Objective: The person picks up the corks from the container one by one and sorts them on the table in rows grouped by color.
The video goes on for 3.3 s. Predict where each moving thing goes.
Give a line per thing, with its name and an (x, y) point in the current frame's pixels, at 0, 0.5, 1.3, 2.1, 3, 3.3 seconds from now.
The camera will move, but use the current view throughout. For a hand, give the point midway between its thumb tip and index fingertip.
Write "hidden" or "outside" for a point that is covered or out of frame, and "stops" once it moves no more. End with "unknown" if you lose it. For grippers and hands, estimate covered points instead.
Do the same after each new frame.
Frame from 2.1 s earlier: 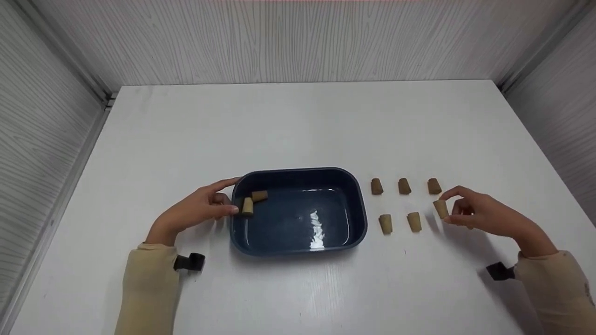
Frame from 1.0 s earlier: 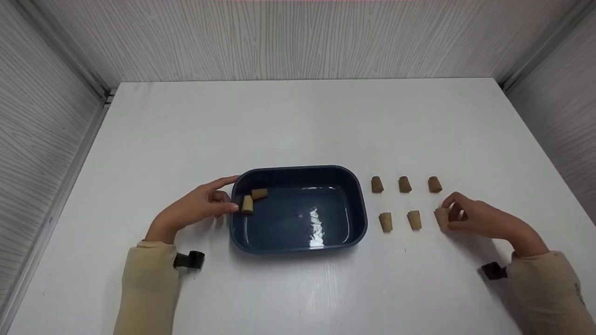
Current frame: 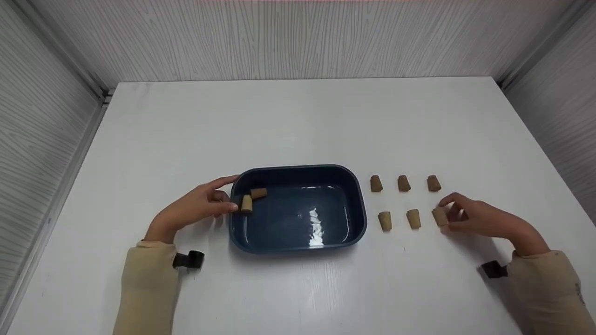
right hand: (438, 214) (449, 202) (432, 180) (399, 159) (348, 144) (337, 135)

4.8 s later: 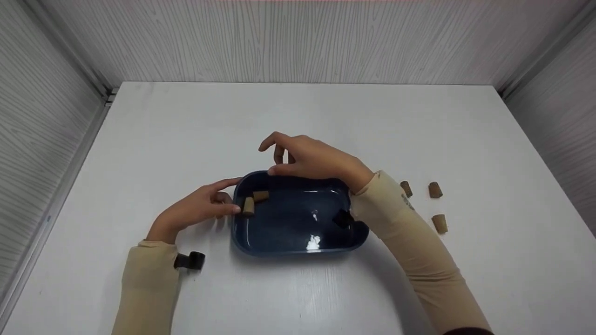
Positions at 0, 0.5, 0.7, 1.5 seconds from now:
right hand: (261, 156) (253, 170) (252, 173) (247, 194)

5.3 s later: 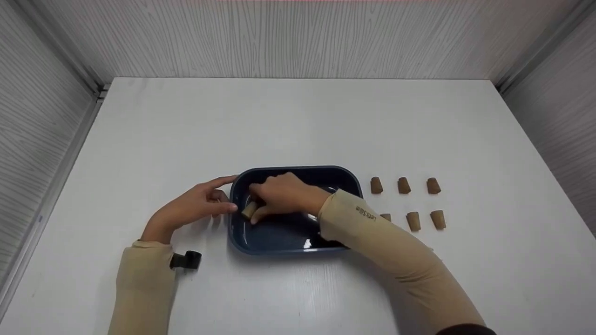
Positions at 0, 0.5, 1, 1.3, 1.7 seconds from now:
light tan cork: (250, 209) (249, 212) (246, 213) (242, 205) (243, 192)
right hand: (252, 207) (249, 207) (247, 206) (244, 200) (242, 188)

